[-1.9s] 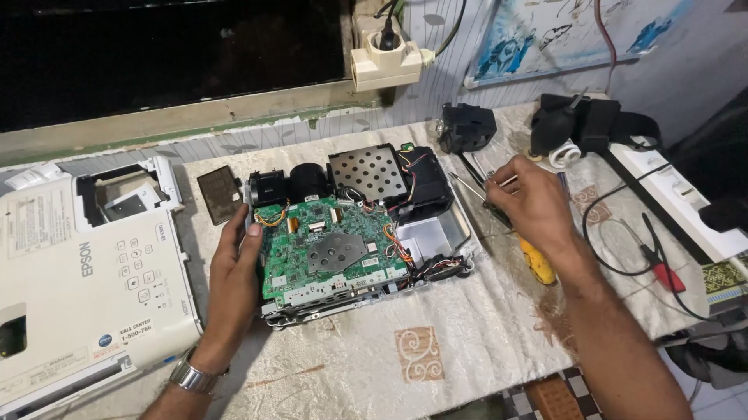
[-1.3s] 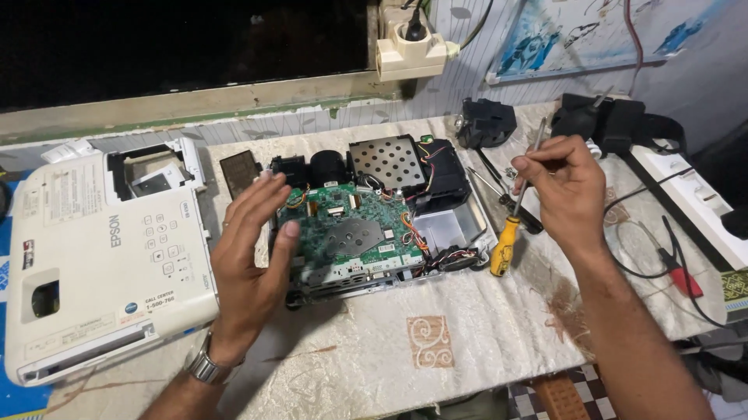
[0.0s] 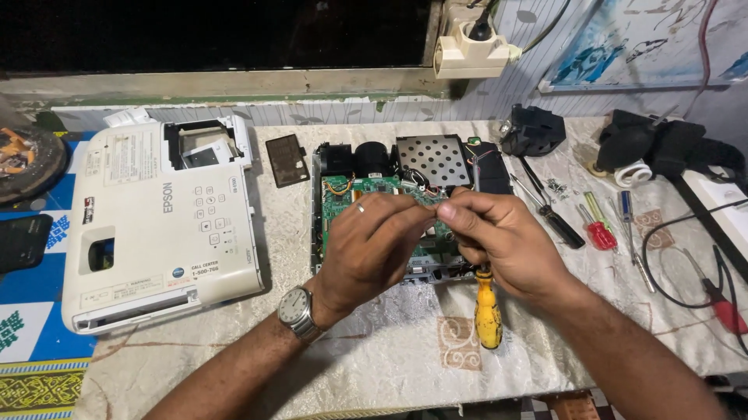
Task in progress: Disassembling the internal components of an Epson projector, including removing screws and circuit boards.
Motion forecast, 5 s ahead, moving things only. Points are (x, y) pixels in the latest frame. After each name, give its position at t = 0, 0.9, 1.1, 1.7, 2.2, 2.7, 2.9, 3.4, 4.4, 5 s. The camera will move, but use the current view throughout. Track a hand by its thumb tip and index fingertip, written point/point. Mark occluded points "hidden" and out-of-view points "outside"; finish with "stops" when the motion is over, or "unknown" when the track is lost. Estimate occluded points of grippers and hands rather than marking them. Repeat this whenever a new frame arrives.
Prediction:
yellow-handled screwdriver: (485, 292) (633, 117) (597, 193) (592, 89) (567, 136) (568, 140) (569, 141) (573, 147) (505, 220) (500, 224)
left hand: (422, 218)/(434, 215) (401, 196)/(404, 200) (416, 204)/(415, 202) (421, 215)/(423, 197) (422, 223)/(425, 212) (424, 226)/(427, 209) (423, 226)/(426, 210) (419, 225)/(424, 209) (421, 219)/(433, 211) (418, 217)/(431, 210)
right hand: (445, 207)/(428, 216) (520, 122)/(500, 155) (501, 141)/(477, 155) (515, 134)/(495, 148) (491, 174)/(486, 168) (490, 175)/(485, 171) (491, 175)/(487, 173) (488, 186)/(481, 177) (452, 252)/(452, 248) (446, 257)/(446, 257)

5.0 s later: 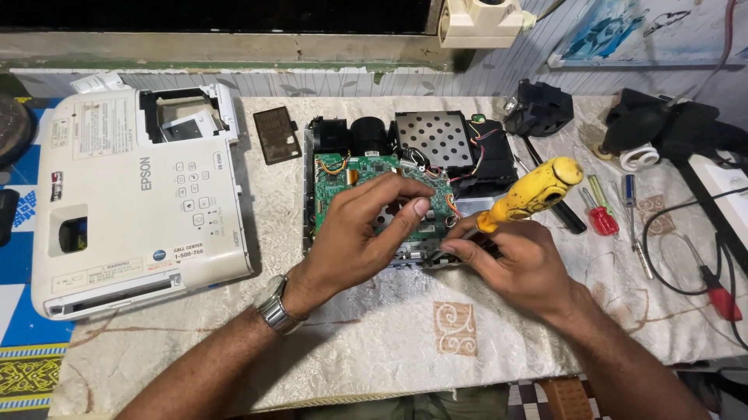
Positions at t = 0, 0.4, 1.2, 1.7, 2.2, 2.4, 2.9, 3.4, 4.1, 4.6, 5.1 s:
yellow-handled screwdriver: (507, 209) (504, 208) (477, 209) (471, 211) (473, 211) (479, 211) (487, 215) (473, 213) (490, 212) (483, 206) (477, 209)
left hand: (420, 200)/(435, 193) (420, 201)/(434, 194) (461, 250)/(465, 215) (462, 245)/(473, 210) (467, 249)/(457, 240) (456, 248)/(461, 242) (453, 252)/(454, 245) (429, 250)/(446, 239) (455, 263)/(459, 243) (423, 251)/(469, 217) (427, 258)/(456, 237)
right hand: (448, 243)/(447, 244) (449, 246)/(444, 242) (437, 242)/(453, 256) (527, 242)/(559, 132) (495, 241)/(493, 158) (476, 240)/(492, 179) (464, 258)/(491, 181) (493, 240)/(476, 170) (450, 219)/(495, 187) (451, 236)/(484, 168) (451, 235)/(476, 175)

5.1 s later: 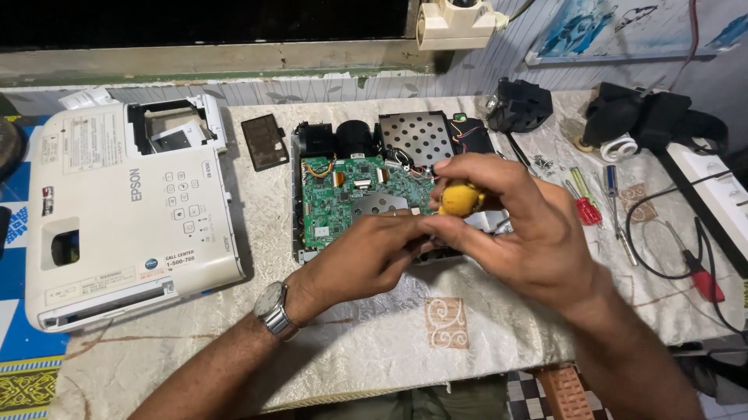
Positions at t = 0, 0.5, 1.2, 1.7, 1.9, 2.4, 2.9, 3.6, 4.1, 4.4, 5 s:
yellow-handled screwdriver: (456, 202) (461, 202) (444, 207) (444, 209) (445, 205) (454, 205) (467, 203) (686, 121) (638, 117) stops
left hand: (413, 253)/(440, 232) (409, 252)/(441, 231) (429, 254)/(435, 246) (431, 255)/(431, 248) (422, 253)/(430, 243) (415, 256)/(435, 239) (432, 252)/(430, 246) (449, 275)/(463, 262) stops
right hand: (430, 228)/(448, 169) (433, 228)/(469, 163) (436, 243)/(421, 200) (443, 242)/(427, 217) (433, 236)/(432, 208) (431, 239)/(437, 214) (437, 238)/(443, 221) (653, 120)/(663, 114) (609, 122)/(616, 116) (606, 122)/(613, 117) (603, 122)/(611, 116)

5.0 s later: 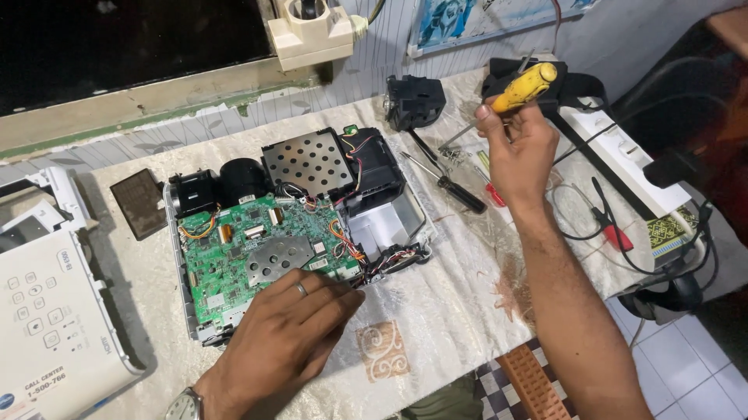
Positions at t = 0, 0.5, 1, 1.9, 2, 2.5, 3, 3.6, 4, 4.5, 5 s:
yellow-handled screwdriver: (507, 100) (512, 98) (550, 93) (446, 136) (437, 138) (415, 108) (398, 86) (432, 102) (435, 118) (431, 120) (421, 128)
small metal screw: hidden hidden (420, 143) (295, 241) (286, 246) (250, 231) (232, 225) (254, 231) (260, 242) (263, 245) (273, 252)
left hand: (347, 321)/(361, 299) (347, 318)/(360, 300) (333, 302)/(342, 289) (297, 265)/(302, 232) (288, 259)/(293, 234) (245, 243)/(249, 223) (228, 241)/(229, 221) (259, 248)/(253, 211) (269, 256)/(266, 222) (275, 258)/(273, 229) (282, 261)/(284, 236)
right hand: (482, 109)/(489, 101) (483, 109)/(490, 102) (519, 94)/(518, 90) (425, 144)/(421, 136) (417, 142)/(416, 134) (405, 108)/(421, 78) (371, 94)/(388, 65) (408, 114)/(423, 84) (415, 125)/(428, 97) (411, 129)/(427, 102) (399, 143)/(414, 105)

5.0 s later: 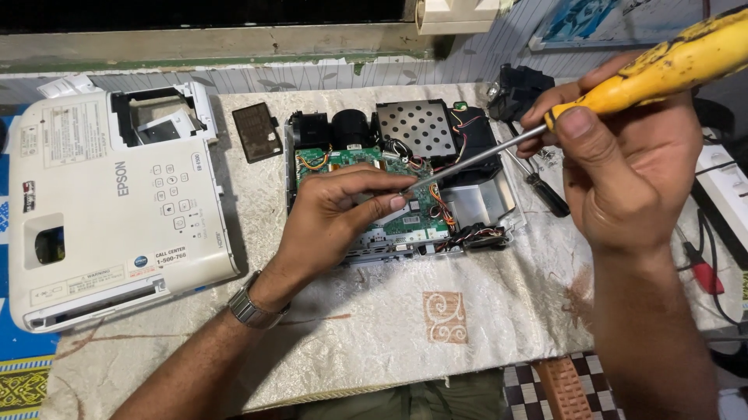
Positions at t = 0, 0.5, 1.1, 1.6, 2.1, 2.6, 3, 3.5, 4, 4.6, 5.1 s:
yellow-handled screwdriver: (594, 103) (577, 110) (626, 153) (589, 179) (547, 201) (533, 233) (538, 241) (532, 235) (531, 232) (537, 229) (585, 201)
left hand: (404, 203)/(412, 181) (430, 231)/(439, 205) (451, 248)/(457, 236) (433, 307)/(458, 274) (431, 277)/(450, 250) (411, 277)/(443, 248) (410, 277)/(442, 246) (411, 280)/(442, 247) (411, 276)/(443, 246) (418, 274)/(444, 244) (455, 264)/(455, 248)
right hand: (567, 112)/(591, 79) (531, 132)/(658, 39) (559, 188)/(746, 52) (546, 210)/(689, 111) (520, 240)/(622, 160) (509, 246)/(527, 214) (600, 229)/(534, 231) (553, 214)/(512, 241) (530, 229)/(521, 216) (602, 203)/(531, 218) (557, 215)/(711, 146)

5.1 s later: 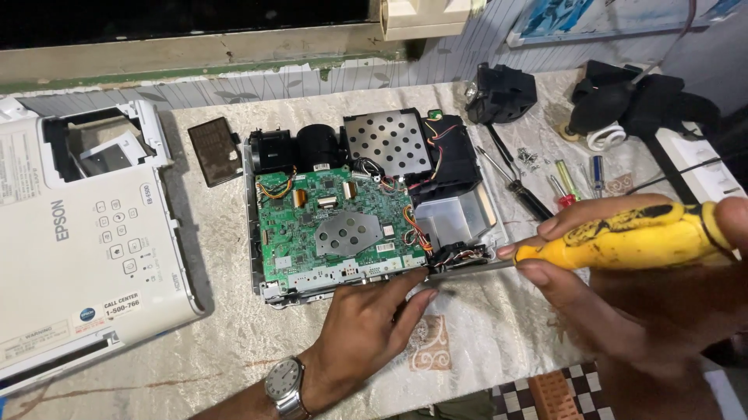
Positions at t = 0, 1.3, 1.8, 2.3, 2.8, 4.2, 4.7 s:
yellow-handled screwdriver: (561, 251) outside (458, 271) (451, 266) (445, 251) (421, 254) (417, 252)
left hand: (430, 297)/(430, 277) (470, 161)/(476, 194) (407, 303)/(415, 273) (403, 285)/(403, 267) (394, 283)/(401, 268) (410, 282)/(414, 271) (419, 281)/(389, 269)
right hand: (533, 254)/(701, 213) outside (424, 267)/(501, 250) (419, 268)/(486, 255) (412, 261)/(476, 224) (419, 274)/(427, 233) (448, 264)/(417, 242)

